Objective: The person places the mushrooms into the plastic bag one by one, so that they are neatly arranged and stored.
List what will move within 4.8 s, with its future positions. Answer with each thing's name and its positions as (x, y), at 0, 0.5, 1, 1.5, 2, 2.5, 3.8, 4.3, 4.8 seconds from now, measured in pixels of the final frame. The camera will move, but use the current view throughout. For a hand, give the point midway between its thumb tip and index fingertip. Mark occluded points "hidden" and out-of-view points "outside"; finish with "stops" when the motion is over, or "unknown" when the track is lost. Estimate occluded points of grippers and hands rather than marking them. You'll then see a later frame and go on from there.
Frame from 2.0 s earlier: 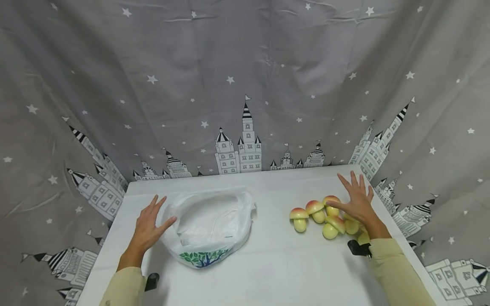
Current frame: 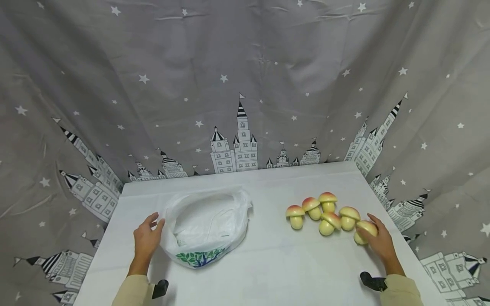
yellow toy mushroom with red-tipped cap: (364, 232) (366, 232) (365, 230) (365, 226) (358, 220) (340, 214) (294, 202) (280, 201) (265, 200)
right hand: (354, 221) (357, 224) (359, 224) (358, 220) (351, 214) (332, 206) (286, 197) (271, 195) (258, 194)

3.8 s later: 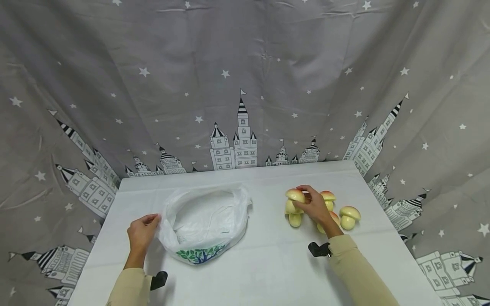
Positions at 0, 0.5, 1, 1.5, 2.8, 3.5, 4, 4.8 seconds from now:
yellow toy mushroom with red-tipped cap: (294, 200) (280, 198) (265, 197) (249, 198) (222, 208) (207, 213) (195, 220) (185, 231)
right hand: (286, 194) (271, 193) (257, 191) (241, 193) (212, 202) (197, 208) (185, 215) (176, 227)

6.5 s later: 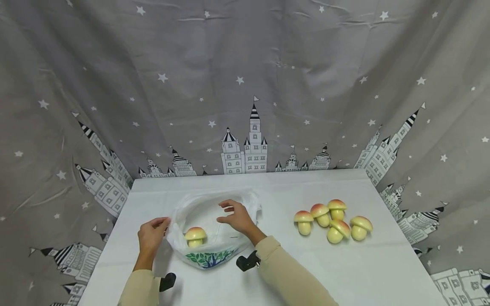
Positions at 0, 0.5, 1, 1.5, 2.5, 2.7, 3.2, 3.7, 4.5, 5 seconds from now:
yellow toy mushroom with red-tipped cap: (304, 222) (304, 222) (304, 222) (304, 222) (302, 222) (300, 222) (295, 222) (293, 222) (288, 222) (284, 221)
right hand: (210, 212) (232, 205) (253, 202) (277, 203) (284, 213) (285, 215) (283, 216) (284, 215) (281, 217) (276, 216)

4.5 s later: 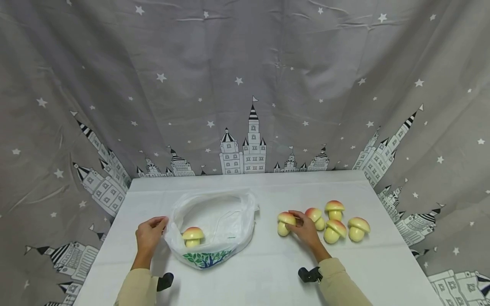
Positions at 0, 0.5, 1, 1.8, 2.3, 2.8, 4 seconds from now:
yellow toy mushroom with red-tipped cap: (286, 223) (282, 222) (274, 217) (262, 209) (250, 208) (239, 211) (221, 221)
right hand: (279, 218) (274, 217) (266, 212) (255, 204) (243, 203) (231, 206) (212, 216)

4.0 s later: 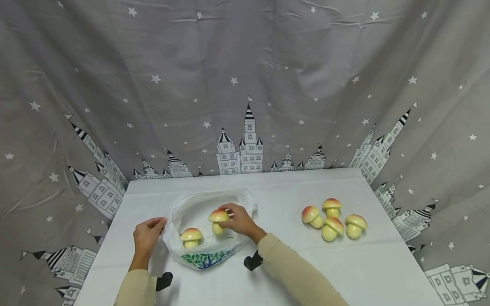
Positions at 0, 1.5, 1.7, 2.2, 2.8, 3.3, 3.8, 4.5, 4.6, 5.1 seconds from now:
yellow toy mushroom with red-tipped cap: (219, 221) (211, 233) (211, 234) (213, 234) stops
right hand: (210, 217) (201, 231) (201, 232) (203, 229) (217, 217) (238, 206) (254, 200) (278, 198) (281, 198) (293, 201)

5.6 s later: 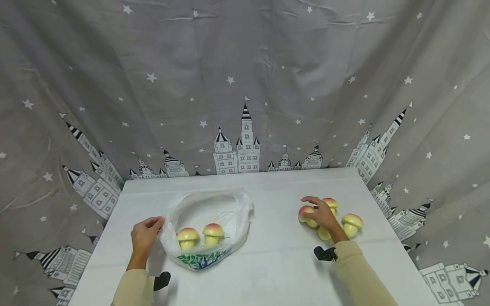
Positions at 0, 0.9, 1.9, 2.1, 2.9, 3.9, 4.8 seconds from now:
yellow toy mushroom with red-tipped cap: (309, 217) (306, 217) (302, 216) (300, 214) (285, 211) (260, 207) (244, 204)
right hand: (293, 206) (295, 214) (290, 210) (288, 208) (274, 205) (252, 201) (237, 199)

